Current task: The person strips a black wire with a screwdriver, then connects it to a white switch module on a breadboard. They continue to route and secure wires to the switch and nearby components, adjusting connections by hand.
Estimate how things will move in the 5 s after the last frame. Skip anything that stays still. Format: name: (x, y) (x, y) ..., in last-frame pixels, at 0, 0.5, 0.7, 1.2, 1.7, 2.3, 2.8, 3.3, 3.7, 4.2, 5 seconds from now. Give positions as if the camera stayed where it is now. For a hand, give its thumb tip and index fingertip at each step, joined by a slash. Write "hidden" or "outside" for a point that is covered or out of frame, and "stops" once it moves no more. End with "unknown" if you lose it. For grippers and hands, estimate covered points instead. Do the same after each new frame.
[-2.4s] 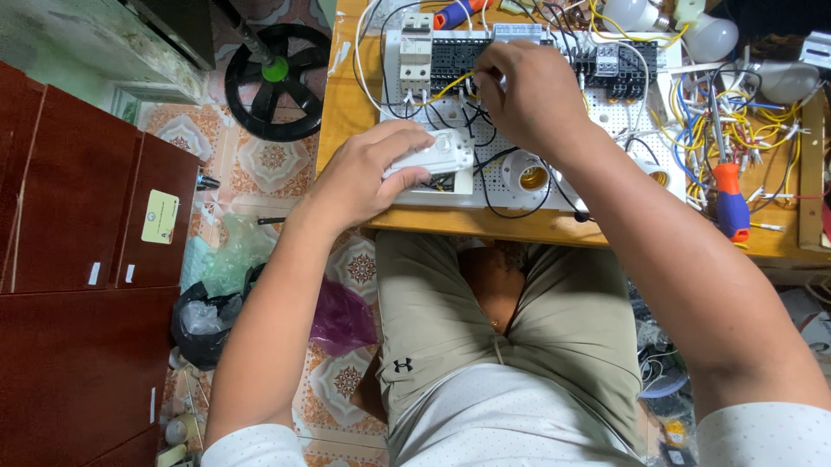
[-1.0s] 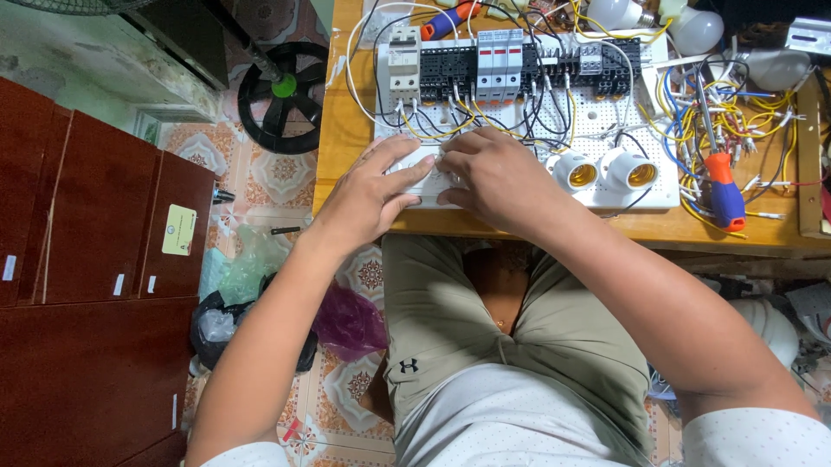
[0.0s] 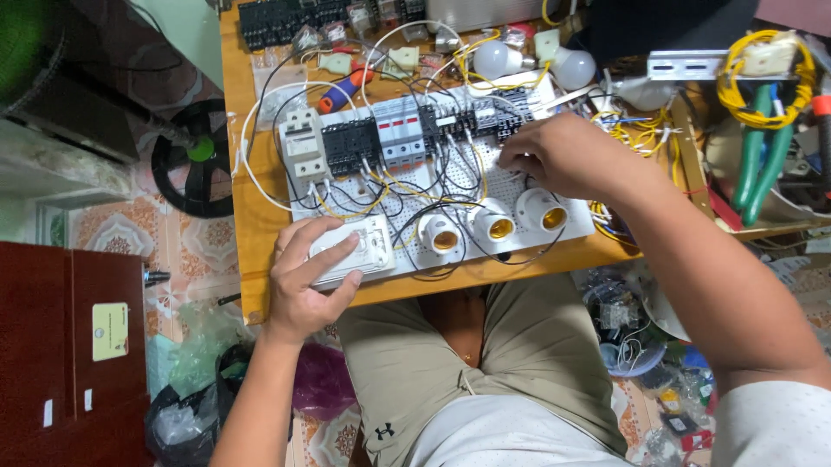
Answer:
white switch module: (348, 252) (341, 249) (342, 251) (334, 261) (345, 260) stops
left hand: (359, 272)/(360, 241) (358, 272)/(356, 243) (357, 272)/(354, 243) (359, 275)/(355, 250) (360, 278)/(344, 251) stops
right hand: (515, 164)/(510, 166) (514, 168)/(515, 170) (500, 148)/(489, 142) (370, 242)/(359, 238) (369, 254)/(370, 247) (359, 254)/(368, 241) (354, 255)/(363, 239) (349, 251)/(350, 238) (358, 240)/(364, 230) (368, 245)/(375, 244) (352, 251)/(366, 239)

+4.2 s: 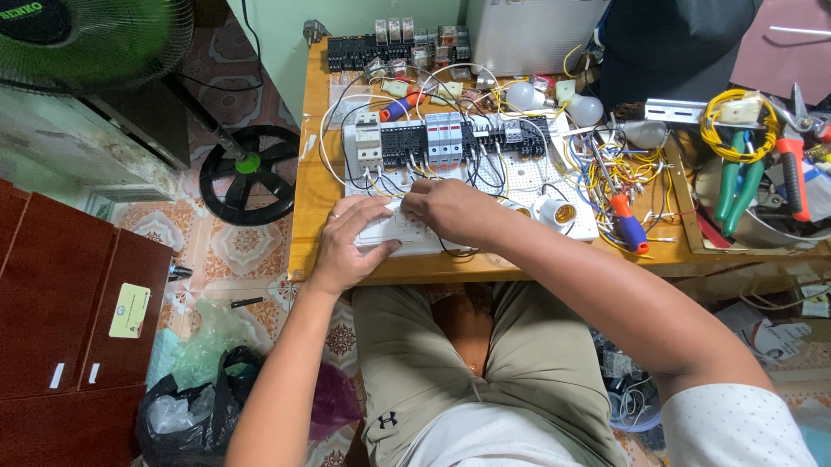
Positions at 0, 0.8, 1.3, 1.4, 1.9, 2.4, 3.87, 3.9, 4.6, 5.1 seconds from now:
left hand: (403, 242)/(393, 213) (401, 243)/(391, 214) (403, 243)/(392, 214) (403, 243)/(392, 214) (393, 238)/(392, 214) (388, 240)/(391, 217) (391, 242)/(380, 202) (392, 242)/(381, 202) (390, 241)/(373, 198) (390, 250)/(361, 190)
right hand: (412, 213)/(416, 216) (399, 213)/(410, 209) (406, 211)/(417, 209) (409, 210)/(420, 208) (429, 192)/(439, 196) (559, 175)/(554, 174) (552, 183)/(544, 183) (552, 183)/(544, 184) (526, 184)/(540, 180) (449, 176)/(445, 167)

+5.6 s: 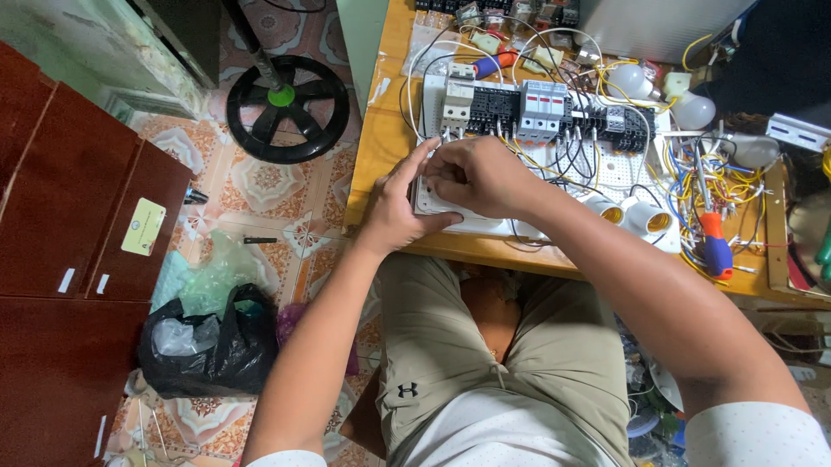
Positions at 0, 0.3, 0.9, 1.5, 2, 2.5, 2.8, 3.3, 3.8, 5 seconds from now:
right hand: (437, 184)/(436, 180) (436, 186)/(435, 183) (432, 187)/(434, 179) (419, 191)/(444, 187) (420, 185)/(430, 174) (424, 186)/(426, 168) (414, 190)/(421, 171) (420, 193)/(422, 177) (423, 191)/(426, 176) (425, 194)/(429, 182)

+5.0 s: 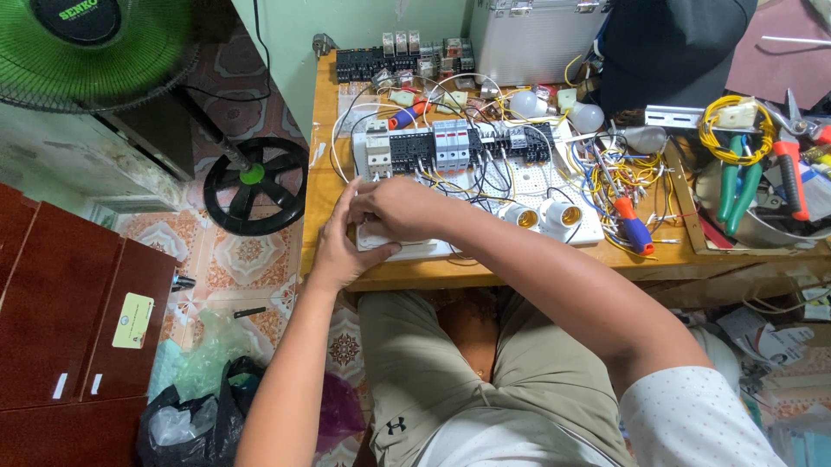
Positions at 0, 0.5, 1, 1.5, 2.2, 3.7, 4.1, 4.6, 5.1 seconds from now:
orange and blue screwdriver: (625, 208) (625, 208) (625, 208) (628, 210) (640, 315) (592, 247) (571, 329) (533, 354) (499, 297)
left hand: (400, 253)/(359, 179) (403, 254)/(362, 178) (403, 251)/(367, 178) (350, 229)/(340, 204) (574, 318)/(575, 295) (524, 259)/(534, 254) (487, 347)/(503, 351) (465, 354)/(485, 361) (484, 320)/(493, 331)
right hand: (363, 232)/(365, 222) (359, 231)/(366, 223) (411, 231)/(410, 202) (633, 230)/(645, 212) (662, 338)/(652, 302) (611, 254)/(590, 232) (580, 337)/(558, 317) (525, 357)/(538, 351) (493, 314)/(481, 298)

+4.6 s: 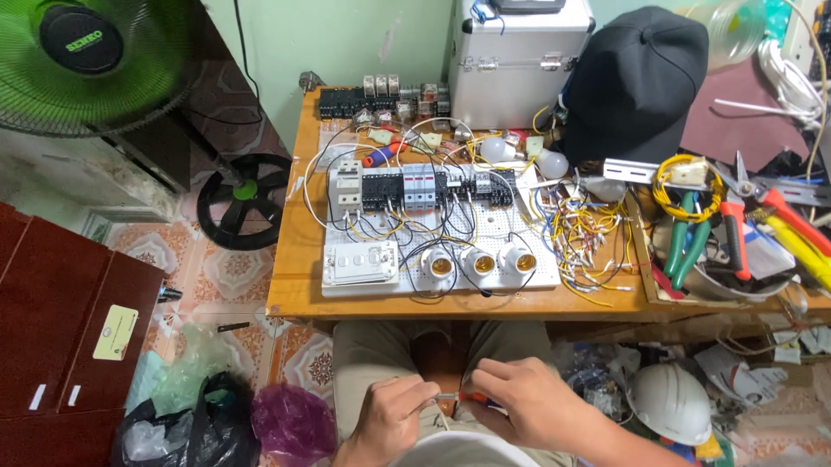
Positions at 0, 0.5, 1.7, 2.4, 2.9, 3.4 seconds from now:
orange and blue screwdriver: (478, 398) (440, 343) (392, 222) (392, 221) (369, 227) (377, 226)
left hand: (413, 395)/(429, 404) (426, 367)/(437, 376) (394, 287)/(386, 259) stops
right hand: (466, 403)/(479, 397) (429, 365)/(421, 347) (390, 236)/(389, 236) (389, 236)/(390, 236) (375, 243)/(378, 238) (372, 244)/(378, 235)

